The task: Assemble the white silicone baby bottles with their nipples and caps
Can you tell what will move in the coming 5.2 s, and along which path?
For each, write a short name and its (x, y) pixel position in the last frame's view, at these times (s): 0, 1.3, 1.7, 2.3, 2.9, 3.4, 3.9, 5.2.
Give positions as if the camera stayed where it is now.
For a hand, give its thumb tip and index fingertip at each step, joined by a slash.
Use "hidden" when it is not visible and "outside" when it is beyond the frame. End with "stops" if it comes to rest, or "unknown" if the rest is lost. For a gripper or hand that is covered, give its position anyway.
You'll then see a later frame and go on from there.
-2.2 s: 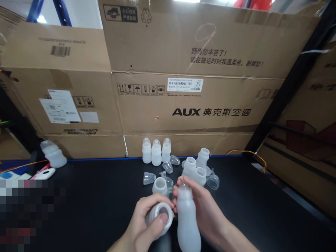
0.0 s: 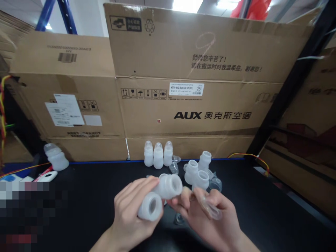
white silicone baby bottle: (150, 207) (138, 184) (137, 178) (139, 177) (142, 181) (139, 178) (142, 175) (151, 178)
white silicone baby bottle: (166, 186) (190, 190) (186, 199) (188, 197) (188, 191) (229, 165) (221, 166) (212, 165)
left hand: (157, 199)/(161, 185) (149, 180)/(146, 171) (143, 172)/(142, 169) (146, 174)/(140, 160) (147, 180)/(145, 165) (148, 177)/(143, 162) (147, 177)/(143, 166) (153, 185)/(152, 176)
right hand: (206, 193)/(213, 215) (188, 182)/(187, 173) (185, 178)/(178, 176) (186, 172)/(179, 176) (187, 186)/(185, 174) (226, 159)/(235, 156) (217, 160)/(224, 156) (211, 162)/(212, 156)

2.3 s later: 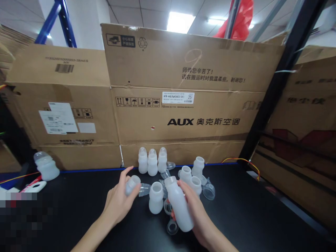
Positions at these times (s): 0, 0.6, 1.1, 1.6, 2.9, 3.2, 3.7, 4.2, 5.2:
white silicone baby bottle: (132, 185) (135, 189) (133, 186) (136, 183) (146, 185) stops
white silicone baby bottle: (179, 204) (178, 198) (221, 170) (214, 172) (204, 172) (205, 171) stops
white silicone baby bottle: (143, 162) (143, 162) (143, 162) (143, 162) (143, 162) (143, 162) (132, 165) (117, 176) (112, 191)
white silicone baby bottle: (162, 162) (162, 162) (162, 162) (162, 162) (162, 162) (162, 162) (163, 153) (231, 175) (224, 195)
tall clear bottle cap: (142, 152) (142, 152) (142, 152) (142, 152) (142, 152) (142, 152) (131, 152) (122, 168) (133, 184)
tall clear bottle cap: (163, 152) (163, 152) (163, 152) (163, 152) (163, 152) (163, 152) (166, 143) (228, 157) (207, 187)
left hand: (139, 182)/(133, 168) (141, 188)/(138, 173) (141, 185)/(136, 170) (141, 185)/(137, 173) (146, 193)/(145, 183) (134, 162)/(130, 158) (135, 155)/(132, 152) (127, 174)/(124, 168) (133, 189)/(132, 181)
right hand: (178, 179)/(172, 183) (177, 193)/(177, 181) (218, 165)/(227, 161) (210, 166)/(217, 162) (204, 168)/(206, 161) (192, 156)/(190, 152) (164, 147)/(166, 145) (233, 161)/(224, 157) (208, 191)/(204, 183)

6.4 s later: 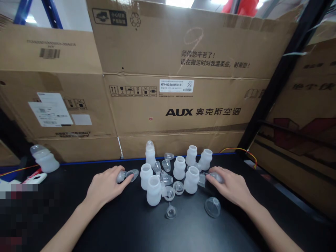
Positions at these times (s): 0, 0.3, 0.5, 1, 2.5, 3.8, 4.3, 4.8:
white silicone baby bottle: (146, 176) (146, 176) (146, 176) (146, 176) (146, 176) (146, 176) (152, 176) (157, 184)
white silicone baby bottle: (111, 180) (110, 177) (111, 178) (115, 176) (111, 181) (111, 187) (108, 188) (116, 186)
white silicone baby bottle: (222, 181) (225, 176) (225, 175) (229, 181) (229, 182) (243, 189) (239, 187) (235, 187)
white silicone baby bottle: (154, 190) (154, 190) (154, 190) (154, 190) (154, 190) (154, 190) (160, 201) (155, 208)
tall clear bottle cap: (132, 174) (130, 169) (130, 175) (126, 179) (126, 179) (126, 179) (142, 218) hidden
clear silicone nipple: (123, 175) (120, 173) (123, 172) (122, 169) (111, 162) (132, 183) (140, 186) (137, 185)
clear silicone nipple: (211, 176) (217, 170) (218, 169) (223, 171) (228, 164) hidden hidden hidden
wide translucent collar ring: hidden hidden hidden hidden hidden hidden (171, 191) (204, 228)
left hand: (130, 175)/(125, 175) (131, 174)/(121, 172) (129, 172)/(120, 173) (124, 169)/(121, 169) (111, 166)/(116, 164) (132, 180)/(130, 185) (140, 183)/(128, 186) (137, 183)/(135, 184)
right hand: (207, 175)/(209, 176) (214, 170)/(213, 170) (215, 169)/(215, 170) (224, 165)/(220, 172) (230, 167)/(221, 164) (220, 180)/(210, 178) (213, 178)/(207, 176) (211, 177)/(205, 173)

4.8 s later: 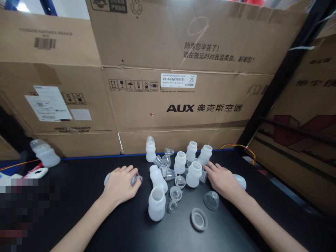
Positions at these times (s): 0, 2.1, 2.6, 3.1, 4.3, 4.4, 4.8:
white silicone baby bottle: (117, 180) (119, 179) (119, 179) (119, 179) (113, 171) stops
white silicone baby bottle: (234, 181) (243, 179) (242, 176) (235, 171) (228, 174) (227, 173) (225, 169)
clear silicone nipple: hidden (211, 173) (207, 168) (210, 171) stops
translucent screw ring: hidden (131, 180) (131, 180) (131, 180) (116, 166) (117, 165) (116, 163)
right hand: (210, 172)/(204, 169) (212, 172)/(207, 171) (212, 169)/(209, 172) (227, 157)/(224, 156) (227, 159)/(226, 161) (228, 160)/(225, 164) (219, 165)/(221, 161)

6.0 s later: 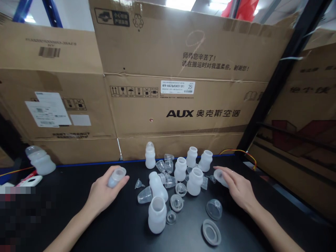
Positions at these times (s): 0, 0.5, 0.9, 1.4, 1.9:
white silicone baby bottle: (115, 179) (121, 182) (121, 183) (120, 177) (123, 182)
translucent screw ring: (119, 174) (126, 177) (131, 183) (135, 184) (135, 184)
translucent screw ring: (218, 176) (215, 190) (221, 196) stops
left hand: (125, 177)/(121, 173) (131, 183)/(127, 174) (131, 183)/(127, 172) (122, 172)/(124, 167) (143, 154)/(139, 145)
right hand: (223, 172)/(216, 170) (218, 174)/(215, 176) (226, 167)/(221, 171) (230, 164)/(224, 163) unknown

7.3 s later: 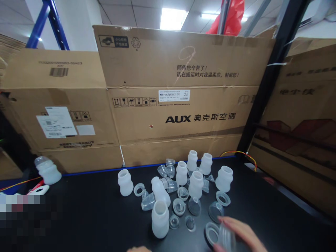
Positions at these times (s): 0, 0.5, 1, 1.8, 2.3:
white silicone baby bottle: (206, 164) (206, 164) (206, 164) (206, 164) (196, 161)
white silicone baby bottle: (125, 183) (125, 183) (125, 183) (125, 183) (135, 179)
white silicone baby bottle: (224, 179) (224, 179) (224, 179) (218, 173) (205, 173)
white silicone baby bottle: (192, 160) (192, 160) (192, 160) (192, 160) (185, 158)
translucent screw ring: (223, 198) (223, 198) (223, 198) (223, 198) (209, 193)
translucent screw ring: hidden (235, 213) (235, 213) (235, 213) (202, 192)

